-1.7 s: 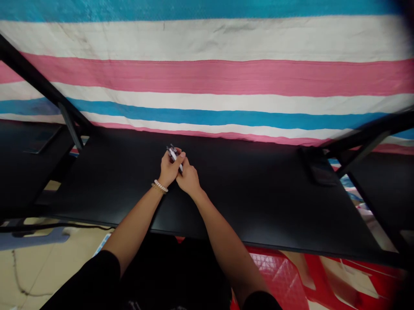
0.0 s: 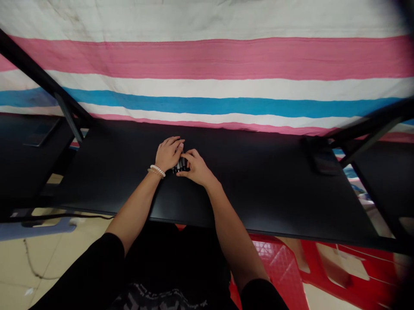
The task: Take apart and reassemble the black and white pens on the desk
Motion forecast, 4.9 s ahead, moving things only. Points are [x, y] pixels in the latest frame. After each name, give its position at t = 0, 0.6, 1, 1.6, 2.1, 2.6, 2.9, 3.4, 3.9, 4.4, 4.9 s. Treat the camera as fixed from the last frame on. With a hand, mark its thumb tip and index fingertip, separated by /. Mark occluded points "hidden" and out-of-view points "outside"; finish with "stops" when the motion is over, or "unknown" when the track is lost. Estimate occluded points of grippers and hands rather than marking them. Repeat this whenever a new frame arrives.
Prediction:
white pen: [180, 163] [180, 163] [179, 164] [177, 163] [178, 165] [176, 156] stops
left hand: [182, 144]/[185, 141] [183, 145]/[186, 142] [183, 146]/[187, 142] [185, 147]/[187, 142] [184, 145]/[186, 140] [173, 162]/[171, 150] [176, 174]/[175, 158] [177, 172]/[177, 161] [177, 173]/[175, 160] [178, 172]/[175, 161] [180, 171]/[176, 162]
right hand: [178, 175]/[177, 158] [173, 175]/[177, 157] [172, 175]/[179, 163] [171, 174]/[178, 166] [174, 176]/[180, 167] [180, 176]/[179, 161] stops

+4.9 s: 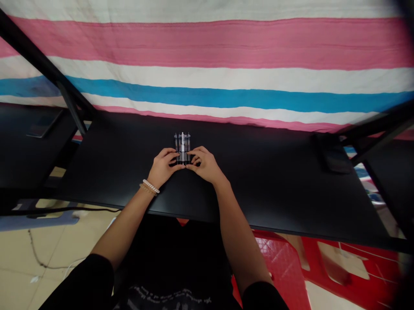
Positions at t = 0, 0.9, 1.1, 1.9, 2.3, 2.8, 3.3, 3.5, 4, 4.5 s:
black pen: [189, 147] [190, 148] [190, 147] [196, 146] [190, 143] [182, 144] [182, 143] [182, 143] [183, 143] [172, 138]
left hand: [185, 166]/[181, 156] [186, 167]/[181, 157] [183, 161]/[180, 155] [168, 151]/[171, 153] [179, 140]/[175, 136] [181, 138]/[178, 140] [177, 135]/[175, 137] [177, 135]/[175, 137] [178, 134]/[175, 137] [166, 130]/[167, 133]
right hand: [186, 165]/[185, 156] [186, 165]/[184, 157] [186, 166]/[184, 157] [193, 157]/[194, 158] [193, 151]/[193, 147] [189, 149]/[186, 149] [192, 147]/[190, 145] [192, 148]/[192, 143] [192, 148]/[193, 143] [200, 143]/[198, 143]

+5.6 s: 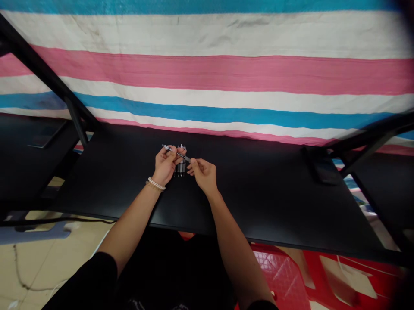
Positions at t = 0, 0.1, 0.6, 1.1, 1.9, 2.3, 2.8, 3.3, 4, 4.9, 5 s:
black pen: [180, 155] [179, 154] [178, 155] [176, 156] [156, 159] [156, 154] [157, 148] [154, 149] [160, 143] stops
black pen: [184, 164] [184, 164] [184, 164] [184, 164] [184, 164] [184, 158] [190, 156] [193, 154] [182, 156] stops
left hand: [176, 148]/[174, 149] [176, 147]/[173, 149] [175, 147]/[173, 149] [170, 144]/[168, 146] [140, 139]/[150, 148] unknown
right hand: [188, 160]/[188, 159] [188, 161]/[189, 159] [187, 160]/[186, 166] [189, 160]/[185, 167] [187, 161]/[187, 167] [186, 170]/[182, 171] [191, 168]/[187, 166] [196, 160]/[194, 159] [186, 162]/[184, 163] [189, 160]/[188, 156] [190, 159]/[188, 156]

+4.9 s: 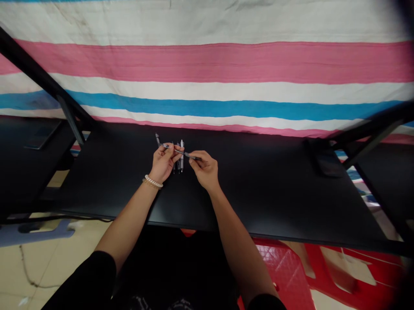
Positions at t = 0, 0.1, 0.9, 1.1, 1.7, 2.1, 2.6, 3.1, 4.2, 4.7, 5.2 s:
black pen: [182, 152] [182, 152] [182, 152] [179, 150] [182, 151] [181, 152] [180, 152] [178, 150] [177, 163] [165, 163] [163, 162]
left hand: [174, 145]/[173, 147] [174, 144]/[173, 147] [173, 143]/[171, 146] [166, 141]/[166, 144] [171, 143]/[170, 145] [174, 144]/[173, 147] [172, 143]/[170, 146] [170, 143]/[169, 145] [167, 140]/[171, 149] [150, 140]/[154, 157] [146, 141]/[153, 157]
right hand: [188, 157]/[188, 153] [190, 156]/[188, 153] [188, 158]/[188, 150] [191, 155]/[191, 152] [189, 156]/[190, 154] [192, 153]/[189, 158] [191, 154]/[189, 158] [190, 155]/[188, 161] [191, 154]/[185, 168] stops

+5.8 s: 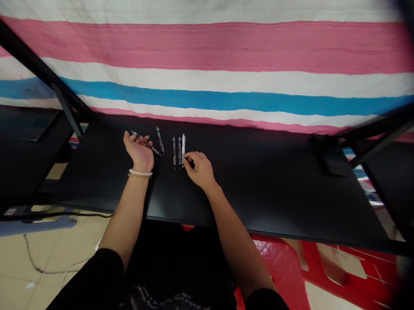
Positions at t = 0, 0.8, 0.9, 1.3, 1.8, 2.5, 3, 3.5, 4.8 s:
white pen: [183, 150] [183, 150] [185, 150] [196, 149] [182, 145] [182, 144] [182, 144] [183, 145] [187, 147]
black pen: [146, 144] [157, 143] [155, 137] stops
left hand: [122, 131]/[137, 137] [152, 134]/[152, 135] [153, 135]/[152, 136] [156, 139]/[153, 139] [174, 137]/[175, 138] [172, 136]/[173, 139] [171, 133]/[172, 138] [171, 133]/[172, 138] [176, 136]/[177, 139]
right hand: [186, 159]/[184, 158] [184, 161]/[180, 160] [184, 161]/[182, 162] [192, 159]/[191, 156] [191, 150]/[192, 151] [191, 151]/[190, 147] [192, 150]/[192, 146] [190, 152]/[192, 147] [189, 152]/[191, 151]

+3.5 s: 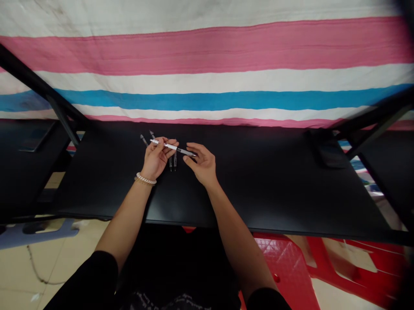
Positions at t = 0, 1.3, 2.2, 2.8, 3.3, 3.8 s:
white pen: [173, 147] [176, 150] [172, 147] [171, 147] [172, 149] [158, 157]
left hand: [164, 137]/[165, 141] [169, 139]/[170, 142] [165, 137]/[167, 140] [164, 137]/[167, 141] [166, 138]/[168, 141] [140, 135]/[148, 154]
right hand: [184, 154]/[185, 148] [183, 154]/[186, 153] [184, 152]/[184, 154] [185, 152]/[181, 156] [186, 150]/[184, 160] [191, 146]/[187, 160]

